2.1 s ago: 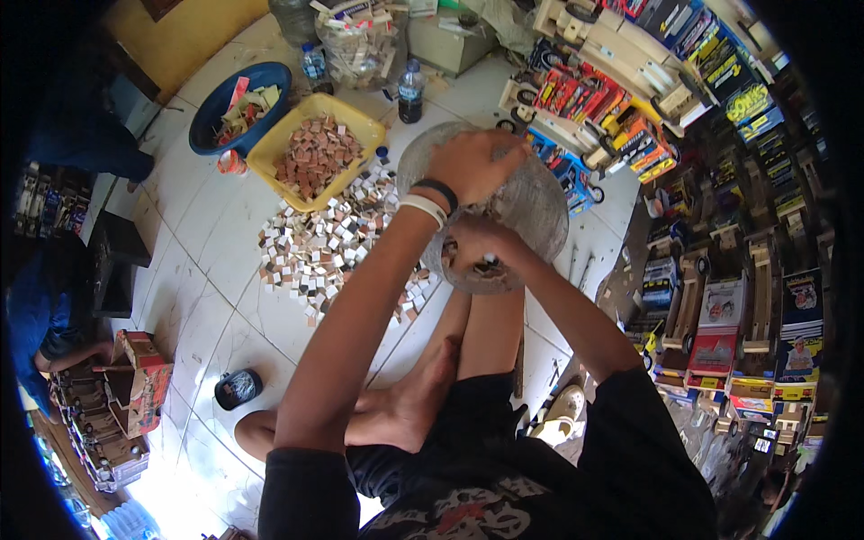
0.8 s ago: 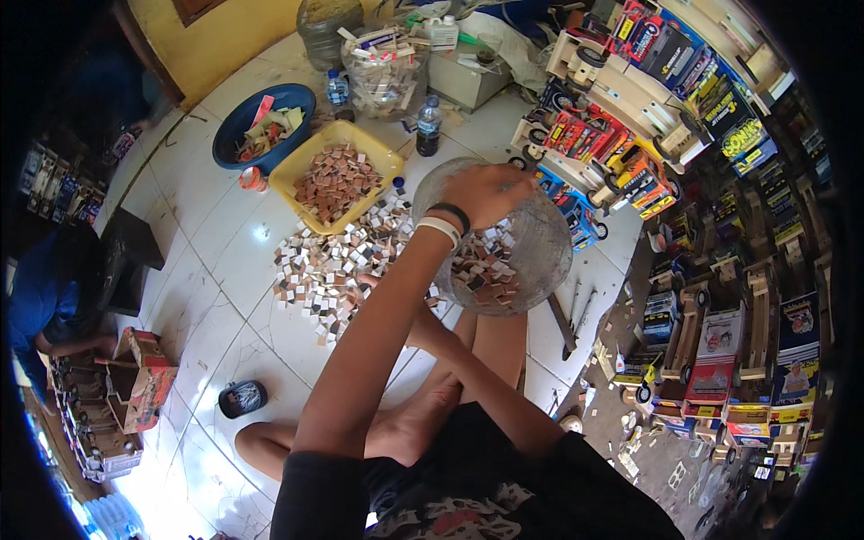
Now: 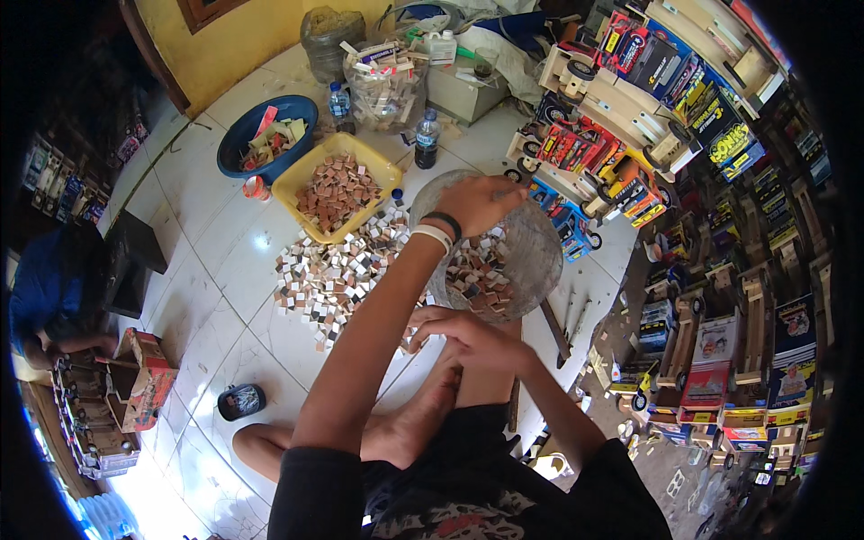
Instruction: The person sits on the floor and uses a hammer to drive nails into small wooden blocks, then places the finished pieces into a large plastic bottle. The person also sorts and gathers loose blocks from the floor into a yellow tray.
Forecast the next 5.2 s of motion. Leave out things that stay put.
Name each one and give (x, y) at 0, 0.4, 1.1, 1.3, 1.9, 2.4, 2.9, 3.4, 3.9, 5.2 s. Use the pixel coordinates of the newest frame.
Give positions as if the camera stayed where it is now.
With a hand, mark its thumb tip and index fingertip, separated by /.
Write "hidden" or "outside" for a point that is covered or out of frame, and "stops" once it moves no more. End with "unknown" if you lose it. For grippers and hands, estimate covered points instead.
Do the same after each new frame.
handful of small wooden blocks: hidden hidden (467, 300) (469, 302) (493, 261) hidden hidden hidden hidden hidden
right hand: (452, 347)/(411, 347) (472, 306)/(457, 299) (460, 317)/(461, 293) (463, 317)/(461, 300) (482, 251)/(477, 262) (356, 316)/(366, 293) (456, 245)/(474, 237) (439, 303)/(446, 279) (479, 240)/(480, 243) (444, 267)/(465, 245)

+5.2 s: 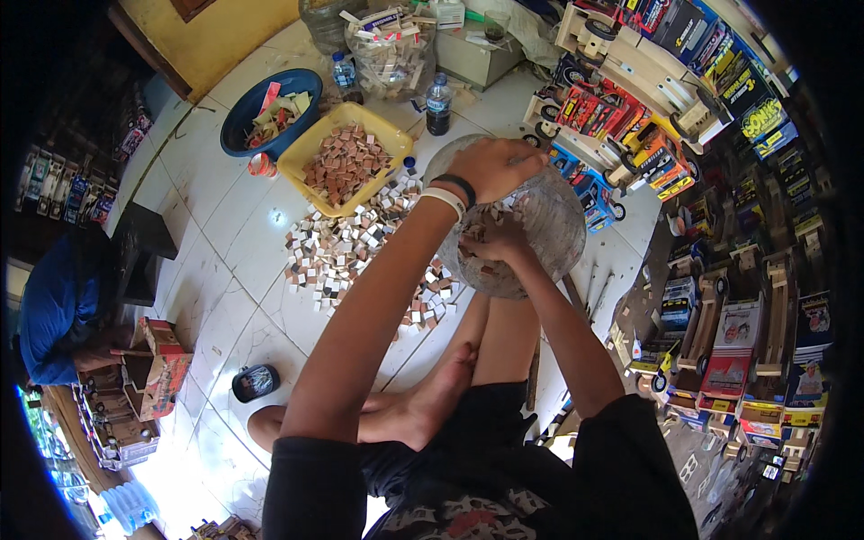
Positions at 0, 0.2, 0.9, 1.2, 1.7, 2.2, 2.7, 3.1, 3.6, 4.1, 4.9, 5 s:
handful of small wooden blocks: (475, 236) (471, 251) (517, 247) (423, 325) hidden hidden hidden hidden hidden hidden hidden hidden
handful of small wooden blocks: hidden hidden hidden hidden hidden hidden (467, 250) (492, 232) (497, 235) (507, 249) hidden hidden
left hand: (544, 161)/(535, 159) (548, 167)/(541, 163) (544, 160)/(538, 157) (542, 159)/(538, 158) (538, 152)/(533, 152) (530, 161)/(531, 163) (526, 163)/(529, 166) (527, 164)/(529, 161) (529, 157)/(535, 162) (530, 156)/(533, 155) (530, 150)/(533, 154) (530, 148)/(529, 153)
right hand: (460, 238)/(483, 214) (454, 256)/(465, 239) (507, 224)/(499, 230) (400, 291)/(397, 297) (474, 250)/(474, 247) (452, 221)/(464, 207) (467, 280)/(464, 253) (477, 241)/(478, 219) (493, 211)/(488, 211) (503, 228)/(485, 215) (410, 285)/(396, 263) (426, 288)/(413, 275)

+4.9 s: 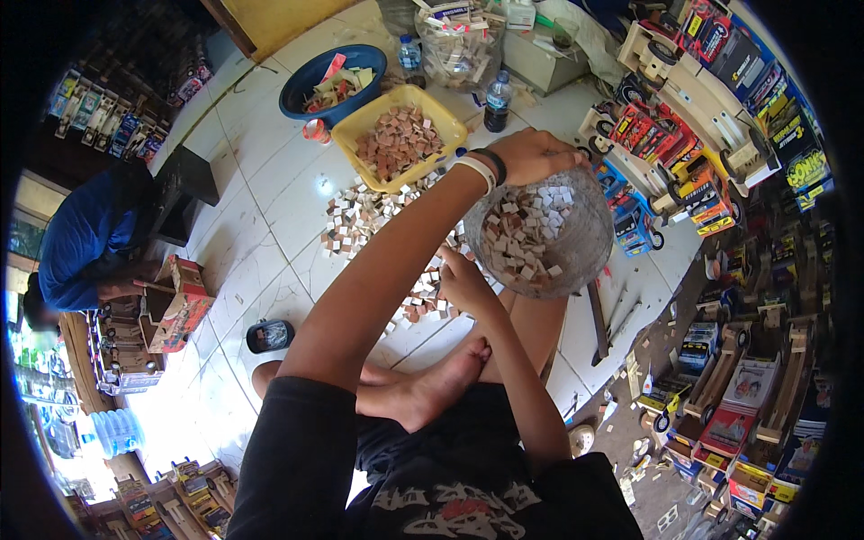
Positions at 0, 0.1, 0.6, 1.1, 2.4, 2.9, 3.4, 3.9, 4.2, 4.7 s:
large clear plastic bottle: (539, 223) (537, 220) (534, 222) (532, 222) (531, 221) (533, 221) (545, 210) (554, 181) (538, 164) (541, 171)
left hand: (579, 159)/(581, 164) (579, 157)/(578, 163) (573, 168)/(579, 175) (568, 170)/(576, 181) (575, 169)/(583, 182) (576, 168)/(585, 178) (591, 154)/(581, 152) (367, 281)/(363, 268) (430, 274)/(435, 244) (334, 287)/(320, 272)
right hand: (440, 270)/(431, 246) (455, 275)/(444, 260) (492, 197)/(501, 180) (502, 273)/(498, 243) (428, 230)/(431, 231) (444, 277)/(434, 235) (505, 281)/(509, 261) (539, 220)/(548, 200) (525, 195)/(528, 172) (454, 268)/(447, 245)

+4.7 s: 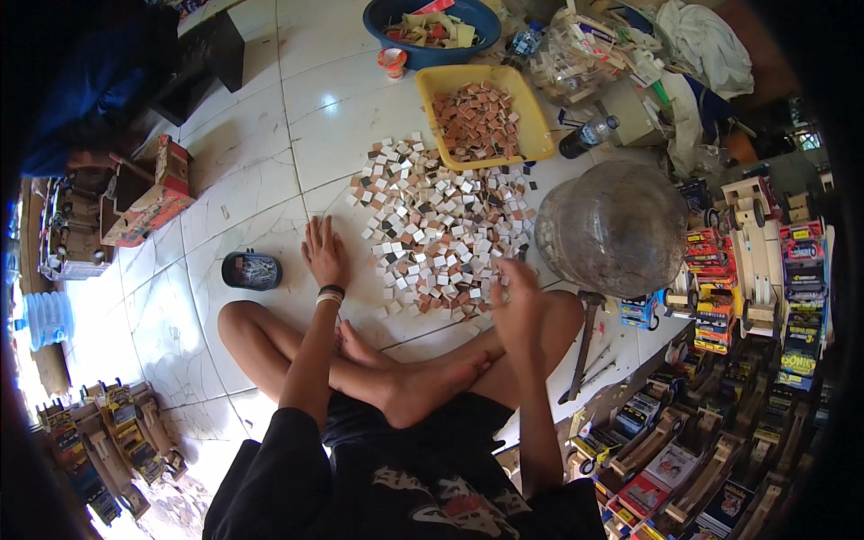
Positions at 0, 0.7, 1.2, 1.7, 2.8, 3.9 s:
right hand: (498, 284)/(504, 259) (445, 270)/(445, 249) (464, 258)/(463, 248) (470, 258)/(476, 237) (454, 271)/(448, 252) (435, 264)/(437, 271)

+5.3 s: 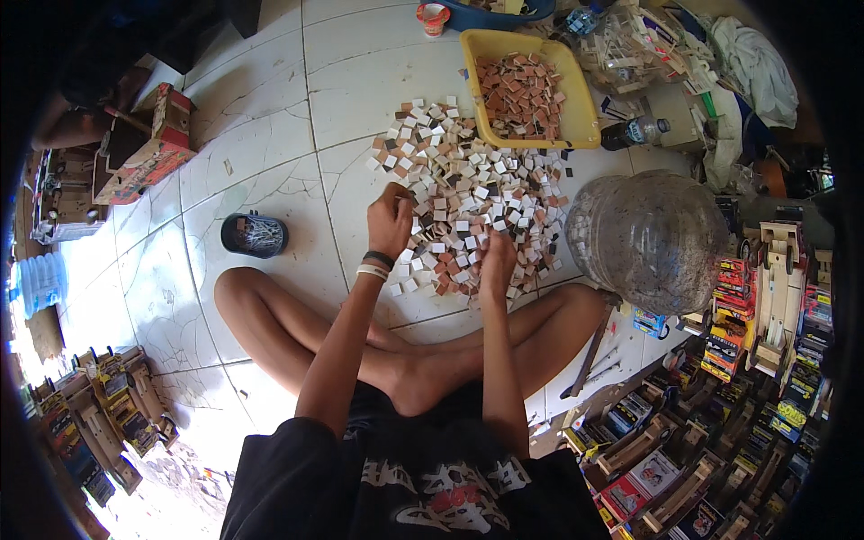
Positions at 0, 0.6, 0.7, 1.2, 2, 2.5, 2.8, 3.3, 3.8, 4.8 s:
bunch of small wooden squares: (489, 247) (487, 231) (496, 235) (492, 250) (502, 249) (478, 233) (493, 256) (487, 269) (492, 225) (501, 245)
bunch of small wooden squares: (402, 205) (425, 216) (420, 213) (413, 220) (417, 186) (405, 214) (427, 231) (467, 266) (428, 206) (415, 207)
left hand: (410, 196)/(409, 198) (442, 221)/(432, 208) (437, 214)/(428, 208) (418, 205)/(421, 220) (430, 186)/(415, 182) (401, 190)/(411, 201) (435, 217)/(439, 226) (482, 268)/(473, 259) (438, 208)/(437, 201) (417, 188)/(425, 201)
right hand: (486, 229)/(479, 233) (483, 226)/(486, 222) (490, 223)/(490, 228) (508, 224)/(494, 243) (492, 228)/(491, 235) (461, 224)/(471, 228) (510, 238)/(490, 231) (502, 247)/(488, 242) (489, 220)/(493, 206) (519, 227)/(504, 221)

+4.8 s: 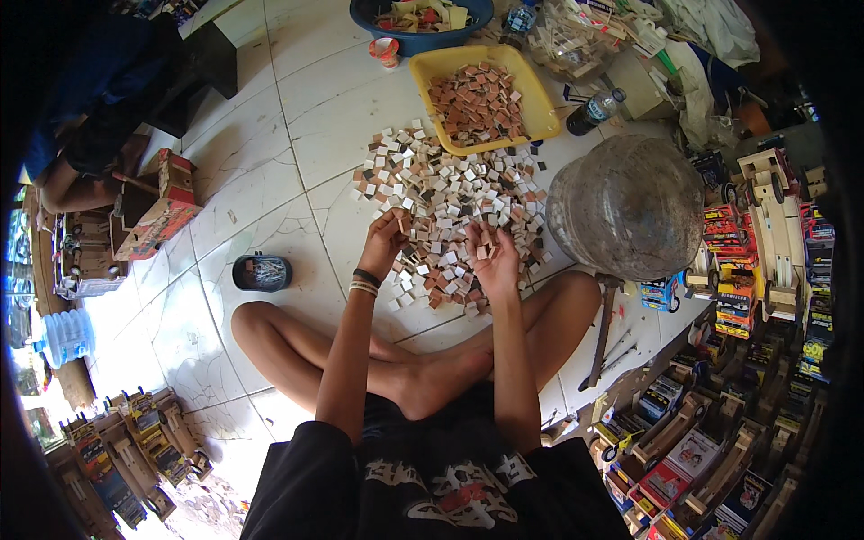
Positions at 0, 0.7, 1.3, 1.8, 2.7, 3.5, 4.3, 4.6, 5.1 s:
bunch of small wooden squares: (487, 248) (484, 248) (469, 240) (506, 228) (511, 247) (493, 236) (485, 236) (506, 228) (518, 216)
bunch of small wooden squares: (398, 227) (418, 233) (431, 234) (434, 221) (470, 210) (434, 223) (437, 210) stops
left hand: (397, 209)/(407, 220) (432, 230)/(427, 222) (437, 235)/(442, 226) (444, 213)/(439, 215) (473, 213)/(470, 206) (447, 206)/(448, 225) (444, 213)/(451, 202) (437, 219)/(439, 212) (446, 220)/(440, 212)
right hand: (502, 228)/(485, 225) (488, 228)/(477, 222) (456, 235)/(467, 232) (492, 225)/(503, 216) (511, 232)/(507, 234) (486, 229)/(487, 230) (476, 233)/(479, 226) (507, 211)/(501, 219) (521, 200)/(513, 194)

